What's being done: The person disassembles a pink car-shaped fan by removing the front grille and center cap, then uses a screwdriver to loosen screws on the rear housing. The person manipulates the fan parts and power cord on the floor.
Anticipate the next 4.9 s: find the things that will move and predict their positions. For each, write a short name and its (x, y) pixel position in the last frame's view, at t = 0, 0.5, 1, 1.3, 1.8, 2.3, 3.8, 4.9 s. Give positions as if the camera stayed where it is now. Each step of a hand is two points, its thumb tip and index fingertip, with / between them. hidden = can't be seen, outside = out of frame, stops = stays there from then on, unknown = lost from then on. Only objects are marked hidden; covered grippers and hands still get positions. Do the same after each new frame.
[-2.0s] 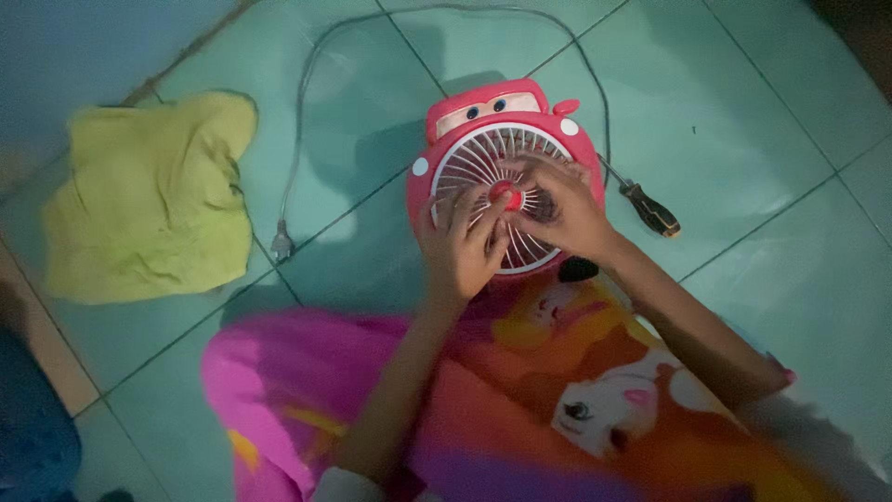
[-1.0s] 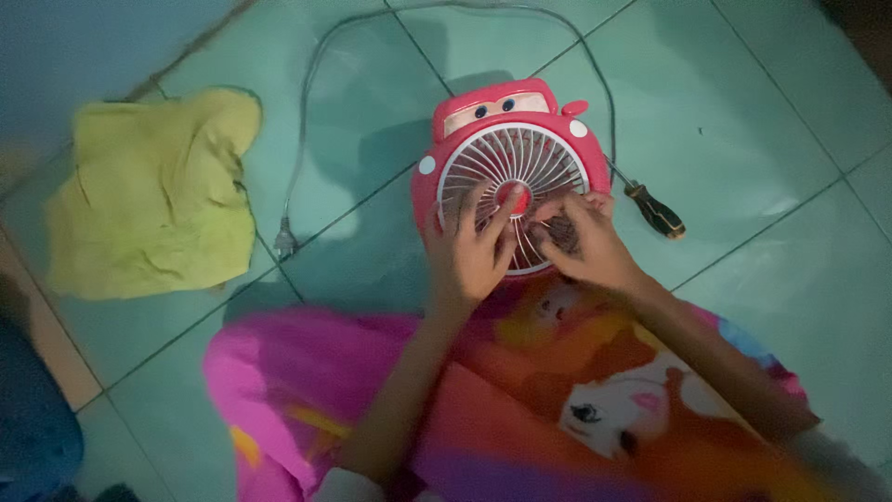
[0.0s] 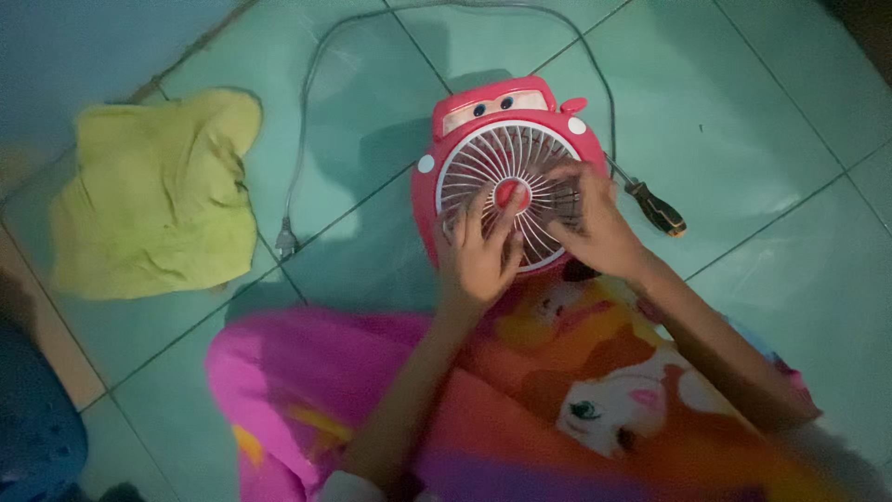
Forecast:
left hand: (517, 235)/(517, 189) (515, 235)/(511, 189) (524, 231)/(513, 181) (524, 226)/(511, 178) (524, 230)/(499, 177) (530, 228)/(499, 176) (532, 238)/(487, 180) (527, 235)/(482, 190)
right hand: (551, 225)/(558, 173) (556, 233)/(560, 192) (533, 227)/(520, 178) (536, 232)/(531, 200) (532, 219)/(517, 182) (541, 228)/(538, 210) (509, 229)/(514, 195) (514, 220)/(500, 189)

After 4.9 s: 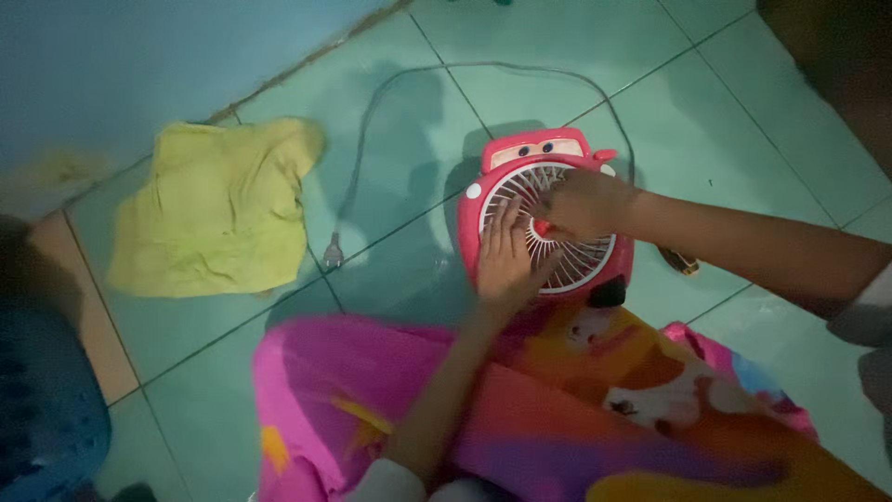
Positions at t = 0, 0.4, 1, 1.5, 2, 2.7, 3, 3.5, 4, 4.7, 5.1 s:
right hand: (548, 240)/(536, 213) (538, 238)/(557, 217) (532, 238)/(556, 219) (541, 249)/(549, 203) (547, 243)/(546, 214) (539, 234)/(563, 215) (540, 234)/(546, 193) (546, 242)/(545, 207) (541, 235)/(554, 211) (548, 236)/(560, 202) (549, 241)/(547, 208)

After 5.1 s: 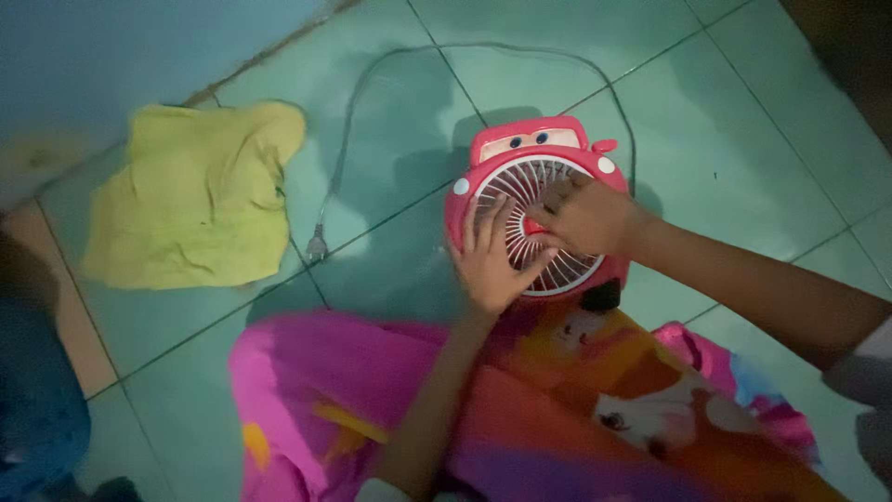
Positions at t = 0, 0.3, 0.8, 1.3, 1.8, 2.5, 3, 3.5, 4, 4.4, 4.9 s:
left hand: (555, 256)/(510, 198) (544, 257)/(510, 201) (541, 262)/(508, 211) (537, 260)/(504, 217) (542, 258)/(504, 193) (481, 168)/(482, 172) (464, 183)/(462, 178) (464, 190)/(465, 187) (468, 191)/(462, 185) stops
right hand: (538, 243)/(538, 209) (531, 247)/(536, 219) (526, 244)/(545, 226) (527, 243)/(543, 223) (532, 238)/(547, 216) (529, 244)/(550, 226) (533, 232)/(546, 212) (537, 241)/(546, 206) (535, 239)/(549, 211) (535, 242)/(554, 211) (533, 243)/(545, 217)

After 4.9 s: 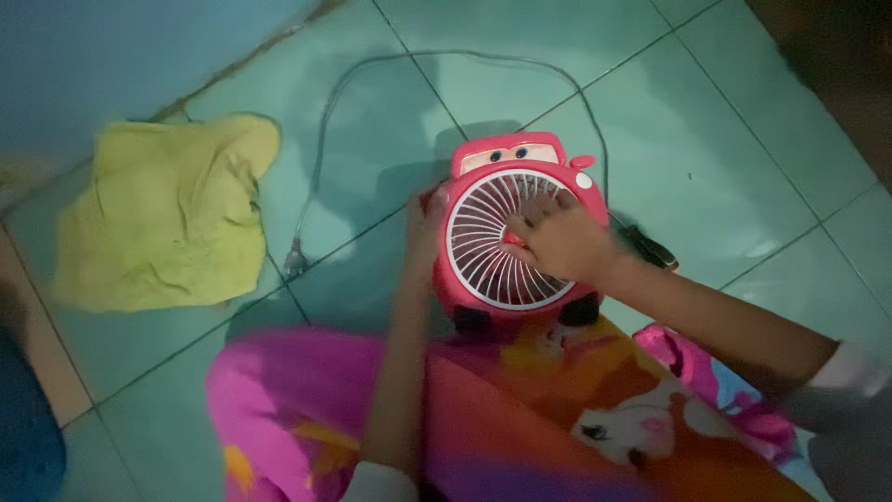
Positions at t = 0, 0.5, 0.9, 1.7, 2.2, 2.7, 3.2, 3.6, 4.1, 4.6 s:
left hand: (441, 192)/(436, 189) (440, 196)/(452, 189) (445, 198)/(431, 193) (441, 202)/(428, 194) (437, 206)/(422, 204) (441, 211)/(422, 199) (466, 214)/(454, 187) (471, 215)/(448, 186) (476, 224)/(446, 193) (476, 219)/(440, 189)
right hand: (507, 251)/(519, 225) (505, 252)/(518, 226) (508, 248)/(530, 225) (515, 256)/(522, 227) (525, 256)/(525, 216) (517, 254)/(528, 226) (502, 247)/(529, 213) (507, 249)/(519, 221) (503, 247)/(536, 224) (510, 250)/(528, 220)

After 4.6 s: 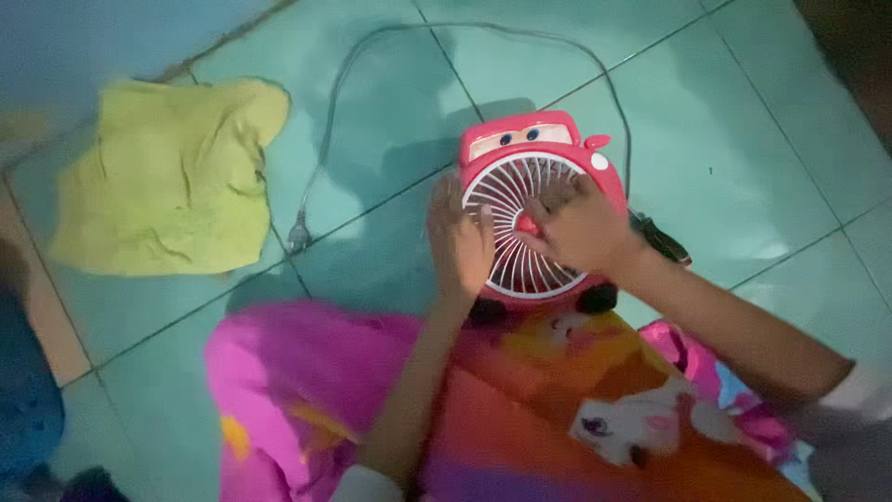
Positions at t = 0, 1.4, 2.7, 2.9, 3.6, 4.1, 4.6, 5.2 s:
pink car-shaped fan: (534, 213) (534, 215) (482, 142) (489, 181) (485, 213) stops
gray power cord with plug: (459, 24) (459, 24) (459, 24) (459, 24) (459, 24) (459, 24) outside outside
left hand: (486, 207)/(450, 175) (470, 195)/(452, 192) (417, 198)/(403, 162) (425, 223)/(415, 190) (428, 243)/(424, 210) (392, 220)/(391, 200) (324, 164)/(316, 148) (353, 73)/(347, 51)
right hand: (519, 240)/(540, 210) (577, 154)/(600, 156) (568, 196)/(566, 159) (568, 231)/(571, 200) (571, 267)/(547, 256) (603, 228)/(591, 209) (576, 151)/(571, 131) (522, 80)/(518, 60)

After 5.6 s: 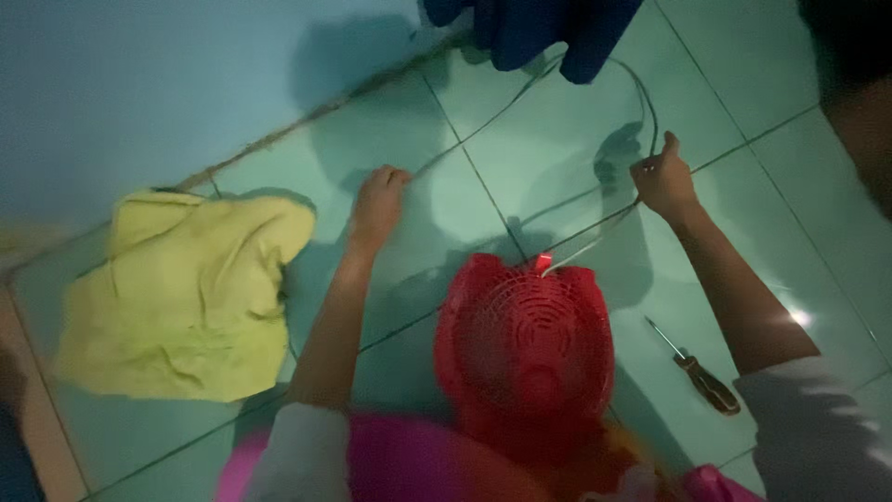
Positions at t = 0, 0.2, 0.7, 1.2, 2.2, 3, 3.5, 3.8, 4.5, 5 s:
gray power cord with plug: (542, 74) (546, 74) (581, 87) (573, 115) (598, 136) (513, 120) (541, 125) (560, 131) (585, 156) (574, 156)
left hand: (398, 185)/(402, 177) (402, 205)/(411, 197) (446, 201)/(437, 199) (427, 192)/(420, 168) (446, 168)/(443, 159) (466, 135)/(462, 137) (428, 151)/(420, 153) (420, 164)/(405, 155) (369, 274)/(362, 271) (367, 255)/(364, 241)
right hand: (634, 169)/(671, 134) (637, 174)/(652, 147) (654, 226)/(671, 211) (657, 231)/(659, 226) (627, 215)/(635, 177) (536, 155)/(531, 141) (580, 157)/(599, 170) (613, 188)/(626, 183) (651, 292)/(645, 277) (685, 338)/(679, 324)

